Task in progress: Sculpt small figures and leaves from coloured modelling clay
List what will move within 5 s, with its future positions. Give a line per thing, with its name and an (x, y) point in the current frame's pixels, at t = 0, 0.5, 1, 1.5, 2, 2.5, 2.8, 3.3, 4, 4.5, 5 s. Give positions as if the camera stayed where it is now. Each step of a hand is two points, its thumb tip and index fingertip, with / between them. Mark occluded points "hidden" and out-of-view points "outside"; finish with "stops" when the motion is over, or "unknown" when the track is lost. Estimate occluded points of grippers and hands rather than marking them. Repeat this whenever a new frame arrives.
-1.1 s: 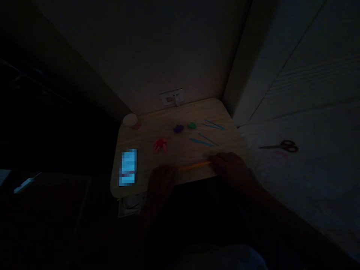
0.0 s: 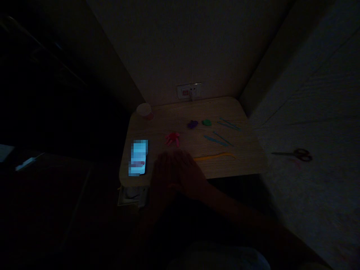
yellow-orange clay rope: (197, 158) (197, 160) (198, 162) (197, 165) (198, 164) (198, 162) (198, 164) (198, 165) (187, 164) (195, 165) (195, 166)
left hand: (177, 176)/(171, 158) (177, 178)/(171, 159) (180, 187)/(171, 161) (180, 185)/(172, 164) (180, 187)/(172, 162) (177, 180)/(174, 161) (177, 180)/(174, 161) (176, 182)/(174, 163) (191, 186)/(182, 160) (189, 180)/(186, 159) (190, 181)/(187, 160)
right hand: (167, 187)/(170, 159) (164, 190)/(171, 160) (165, 192)/(171, 162) (165, 197)/(170, 165) (165, 194)/(170, 163) (163, 190)/(171, 159) (164, 195)/(172, 162) (166, 194)/(172, 163) (177, 191)/(186, 158) stops

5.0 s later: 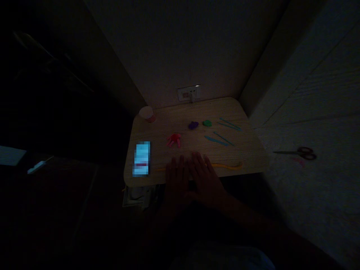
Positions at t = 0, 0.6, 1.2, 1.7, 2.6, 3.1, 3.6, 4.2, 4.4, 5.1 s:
yellow-orange clay rope: (197, 166) (197, 162) (198, 162) (196, 160) (200, 163) (203, 163) (203, 162) (203, 160) (205, 166) (211, 163)
left hand: (193, 181)/(189, 160) (192, 178)/(188, 155) (195, 177)/(190, 155) (197, 175)/(193, 152) (202, 179)/(198, 157) (205, 183)/(201, 158) (206, 177)/(204, 154) (209, 174)/(204, 151) (210, 185)/(206, 160) (219, 183)/(211, 157)
right hand: (182, 191)/(187, 160) (182, 178)/(188, 152) (185, 174)/(191, 151) (189, 172)/(195, 149) (192, 182)/(199, 154) (196, 180)/(203, 153) (195, 177)/(203, 152) (196, 168)/(204, 147) (198, 182)/(204, 155) (211, 176)/(215, 151)

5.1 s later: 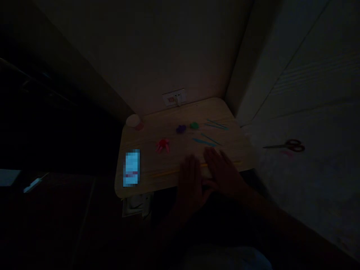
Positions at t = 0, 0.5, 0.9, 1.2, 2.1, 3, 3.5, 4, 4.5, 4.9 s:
yellow-orange clay rope: (201, 165) (197, 165) (197, 165) (197, 166) (195, 165) (195, 162) (200, 162) (195, 164) (194, 164) (197, 160)
left hand: (211, 184)/(200, 159) (213, 181)/(206, 156) (215, 182)/(208, 158) (216, 184)/(208, 159) (209, 180)/(205, 155) (205, 175)/(200, 153) (203, 173)/(198, 153) (207, 177)/(202, 156) (222, 180)/(214, 154) (232, 174)/(225, 149)
right hand: (202, 178)/(204, 152) (204, 179)/(206, 153) (204, 180)/(205, 153) (204, 183)/(205, 154) (198, 182)/(200, 153) (195, 174)/(200, 149) (196, 171)/(201, 146) (201, 175)/(203, 151) (227, 165)/(228, 146) (226, 169)/(227, 147)

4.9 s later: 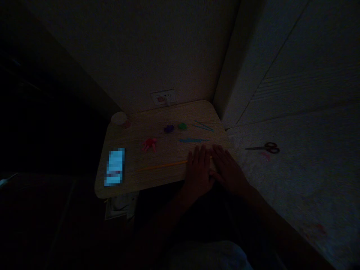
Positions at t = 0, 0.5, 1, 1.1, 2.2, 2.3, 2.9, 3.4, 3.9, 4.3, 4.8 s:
left hand: (215, 174)/(210, 151) (221, 174)/(211, 153) (220, 158)/(219, 161) (220, 157)/(219, 160) (221, 158)/(220, 158) (222, 158)/(221, 159) (166, 172)/(167, 164) (190, 168)/(192, 161) (173, 170)/(176, 160) (178, 165)/(181, 163) (172, 164)/(175, 160)
right hand: (210, 169)/(211, 149) (222, 164)/(223, 146) (220, 166)/(221, 151) (224, 164)/(221, 151) (225, 157)/(221, 154) (225, 157)/(222, 155) (222, 157)/(220, 155) (201, 167)/(202, 167) (210, 164)/(202, 160) (204, 163)/(200, 162) (187, 157)/(191, 158)

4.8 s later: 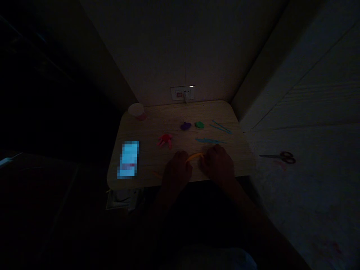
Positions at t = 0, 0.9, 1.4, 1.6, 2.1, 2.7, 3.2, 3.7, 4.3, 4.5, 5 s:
yellow-orange clay rope: (192, 157) (198, 156) (201, 153) (200, 153) (206, 150) (207, 149) (205, 158) (213, 154) (216, 148) (216, 149) (210, 155)
left hand: (186, 162)/(190, 158) (197, 157)/(200, 156) (197, 158)/(200, 153) (197, 158)/(202, 154) (197, 155)/(208, 153) (209, 151)/(205, 147) (204, 147)/(209, 146) (199, 150)/(209, 151) (206, 149)/(208, 152) (204, 150)/(208, 152) (199, 155)/(210, 152)
right hand: (203, 156)/(206, 158) (201, 157)/(200, 156) (204, 153)/(207, 154) (203, 153)/(207, 156) (206, 164)/(208, 169) (191, 166)/(194, 169) (208, 164)/(208, 164) (218, 156)/(217, 157) (222, 146)/(223, 148) (222, 148)/(223, 149) (217, 158)/(217, 158)

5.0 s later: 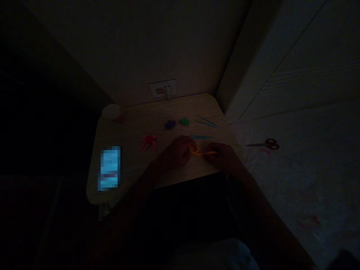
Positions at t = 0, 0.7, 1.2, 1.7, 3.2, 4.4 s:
yellow-orange clay rope: (198, 153) (199, 154) (198, 150) (196, 151) (192, 151) (191, 150)
left hand: (187, 154)/(197, 150) (192, 152)/(199, 150) (198, 153)/(201, 149) (195, 156)/(197, 148) (194, 153)/(193, 149) (188, 154)/(191, 151)
right hand: (205, 155)/(205, 154) (207, 153)/(207, 152) (204, 148)/(202, 147) (202, 145)/(199, 144) (197, 148)/(189, 149) (194, 152)/(197, 153)

